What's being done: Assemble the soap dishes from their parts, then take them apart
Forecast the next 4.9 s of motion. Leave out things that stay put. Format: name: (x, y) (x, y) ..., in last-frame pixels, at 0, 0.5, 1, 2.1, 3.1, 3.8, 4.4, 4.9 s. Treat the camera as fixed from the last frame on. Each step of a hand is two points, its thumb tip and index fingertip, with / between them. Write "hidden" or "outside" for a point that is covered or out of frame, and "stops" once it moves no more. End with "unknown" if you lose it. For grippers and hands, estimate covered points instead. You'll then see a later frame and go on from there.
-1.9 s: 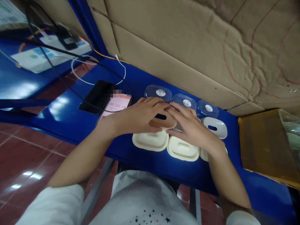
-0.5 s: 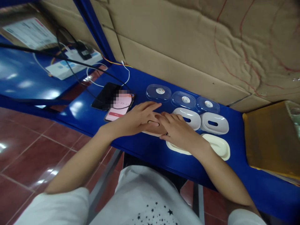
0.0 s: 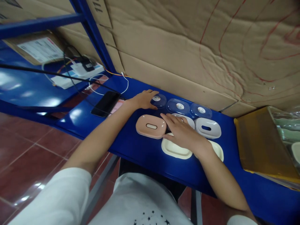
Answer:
peach slotted soap dish tray: (151, 126) (151, 126) (153, 128) (153, 115) (146, 98) stops
grey slotted soap dish tray: (184, 122) (184, 122) (184, 122) (181, 123) (180, 137) (176, 131) (170, 126) (170, 120)
clear lid with sticker: (155, 100) (154, 122) (153, 125) (153, 112) (146, 95) stops
clear lid with sticker: (178, 107) (178, 107) (178, 107) (178, 107) (178, 107) (178, 107) (177, 109) (174, 117)
cream soap dish base: (177, 148) (177, 148) (177, 148) (177, 148) (177, 148) (174, 131) (169, 125) hidden
left hand: (157, 109)/(159, 92) (156, 133)/(158, 111) (152, 137)/(156, 118) (152, 120)/(156, 106) (179, 155)/(193, 128) (172, 143)/(184, 121) (167, 137)/(178, 113) (169, 126)/(176, 104)
right hand: (165, 134)/(161, 116) (166, 137)/(161, 113) (162, 137)/(157, 118) (176, 129)/(172, 115) unknown

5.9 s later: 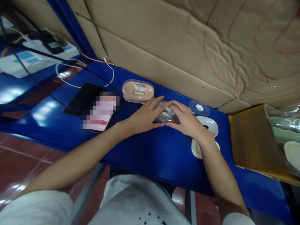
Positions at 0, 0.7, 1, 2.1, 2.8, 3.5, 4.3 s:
grey slotted soap dish tray: (165, 116) (166, 105) stops
grey slotted soap dish tray: (207, 126) (207, 126) (207, 126) (201, 136) (177, 140) (180, 141) (178, 133)
clear lid with sticker: (167, 112) (167, 101) stops
cream soap dish base: (199, 149) (199, 149) (199, 149) (187, 148) (173, 149) (180, 140) (177, 133)
left hand: (162, 124)/(171, 103) (162, 120)/(171, 107) (165, 125)/(174, 114) (172, 149)/(182, 138) (169, 149)/(184, 135) (166, 142)/(182, 135) (167, 140)/(174, 129)
right hand: (167, 124)/(165, 106) (198, 133)/(194, 123) (189, 139)/(187, 127) (198, 146)/(203, 124) (174, 151)/(179, 127) (181, 155)/(180, 131) (179, 149)/(181, 126)

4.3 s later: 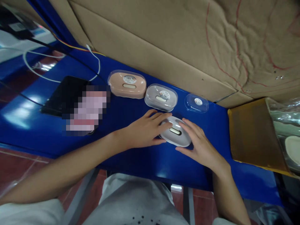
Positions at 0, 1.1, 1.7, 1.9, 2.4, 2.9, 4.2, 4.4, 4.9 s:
clear lid with sticker: (196, 103) (196, 103) (196, 103) (196, 103) (196, 103) (196, 103) (177, 128) (175, 128) (174, 129)
left hand: (164, 139)/(171, 126) (166, 138)/(171, 125) (162, 136)/(170, 127) (162, 135)/(171, 126) (161, 133)/(168, 125) (165, 135)/(169, 124) (166, 137)/(177, 113) (165, 138)/(177, 114) (165, 140)/(177, 115)
right hand: (177, 147)/(178, 123) (178, 142)/(177, 125) (175, 142)/(172, 125) (175, 141)/(172, 125) (174, 139)/(172, 124) (196, 116)/(200, 103) (178, 140)/(184, 119) (175, 142)/(180, 120) (175, 142)/(179, 120)

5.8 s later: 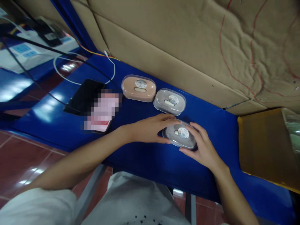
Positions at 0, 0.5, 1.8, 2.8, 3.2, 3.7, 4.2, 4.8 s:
peach slotted soap dish tray: (139, 90) (139, 90) (139, 90) (158, 135) (160, 144) (152, 120) (153, 118) (152, 114)
grey slotted soap dish tray: (170, 103) (170, 103) (170, 103) (170, 103) (170, 103) (170, 103) (170, 103) (187, 116)
grey slotted soap dish tray: (180, 135) (201, 122) (218, 122) stops
clear lid with sticker: (140, 86) (140, 86) (159, 106) (154, 94) stops
clear lid with sticker: (171, 100) (171, 100) (171, 100) (171, 100) (171, 100) (171, 100) (171, 100) (188, 114)
clear lid with sticker: (181, 134) (204, 120) (220, 120) stops
cream soap dish base: hidden hidden (157, 133) (157, 133) (159, 153) (157, 148) (149, 148) (147, 141)
left hand: (171, 143)/(183, 124) (162, 109)/(167, 102) (164, 124)/(169, 100) (153, 146)/(161, 131) (156, 152)/(162, 141) (150, 129)/(153, 114) (149, 132)/(156, 112) (159, 132)/(168, 116)
right hand: (181, 148)/(186, 126) (204, 132)/(211, 116) (175, 151)/(172, 135) (174, 148)/(171, 134) (172, 154)/(170, 137) (168, 159)/(161, 148) (160, 159)/(156, 144) (190, 124)/(188, 103)

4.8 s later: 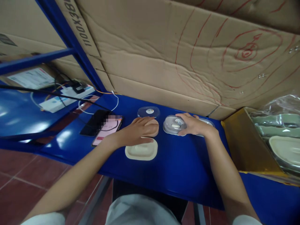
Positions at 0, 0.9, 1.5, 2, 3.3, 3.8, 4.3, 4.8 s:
grey slotted soap dish tray: (175, 126) (175, 140) (172, 136) (178, 129) (173, 129) stops
grey slotted soap dish tray: (206, 124) (206, 124) (206, 124) (206, 124) (199, 128) (196, 129) stops
clear lid with sticker: (175, 124) (174, 115) stops
clear lid with sticker: (206, 122) (206, 122) (206, 122) (206, 122) (201, 128) (198, 128) (200, 120) (196, 119)
cream soap dish base: hidden (175, 140) (174, 150) stops
left hand: (152, 141)/(158, 128) (168, 150)/(174, 137) (170, 144)/(170, 134) (172, 145)/(172, 138) (166, 163)/(167, 164) (170, 160)/(167, 160) (169, 160)/(166, 159) (166, 158)/(166, 160)
right hand: (179, 133)/(175, 116) (175, 131)/(174, 129) (176, 148)/(174, 141) (177, 138)/(175, 128) (199, 138)/(202, 120) (195, 136)/(199, 119) (199, 125)/(198, 116) (197, 123)/(196, 115)

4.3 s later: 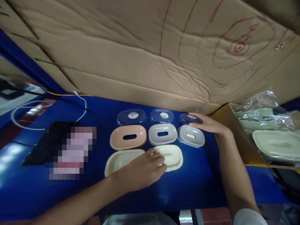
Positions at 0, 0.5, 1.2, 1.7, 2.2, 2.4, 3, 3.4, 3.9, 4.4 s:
peach slotted soap dish tray: (128, 137) (128, 137) (128, 137) (128, 137) (128, 137) (128, 137) (134, 135) (134, 136) (135, 158) (133, 163)
grey slotted soap dish tray: (191, 136) (191, 136) (190, 134) (196, 144) (197, 132) (194, 130) (190, 137) stops
cream soap dish base: (191, 136) (191, 136) (191, 135) (194, 145) (198, 158) stops
left hand: (163, 170)/(160, 171) (159, 168)/(160, 171) (159, 169)/(160, 170) (158, 168)/(161, 168) (159, 170)/(161, 171) (159, 170)/(162, 170) (143, 143)/(149, 135) (134, 146)/(138, 130) (131, 172)/(138, 151) (133, 179)/(136, 158)
right hand: (191, 125)/(188, 114) (188, 123)/(186, 113) (191, 143)/(188, 130) (198, 156)/(193, 143) (197, 142)/(197, 132) (193, 139)/(193, 132) (193, 144)/(191, 139) (174, 159)/(167, 157) (161, 174)/(149, 164) (159, 176)/(147, 164)

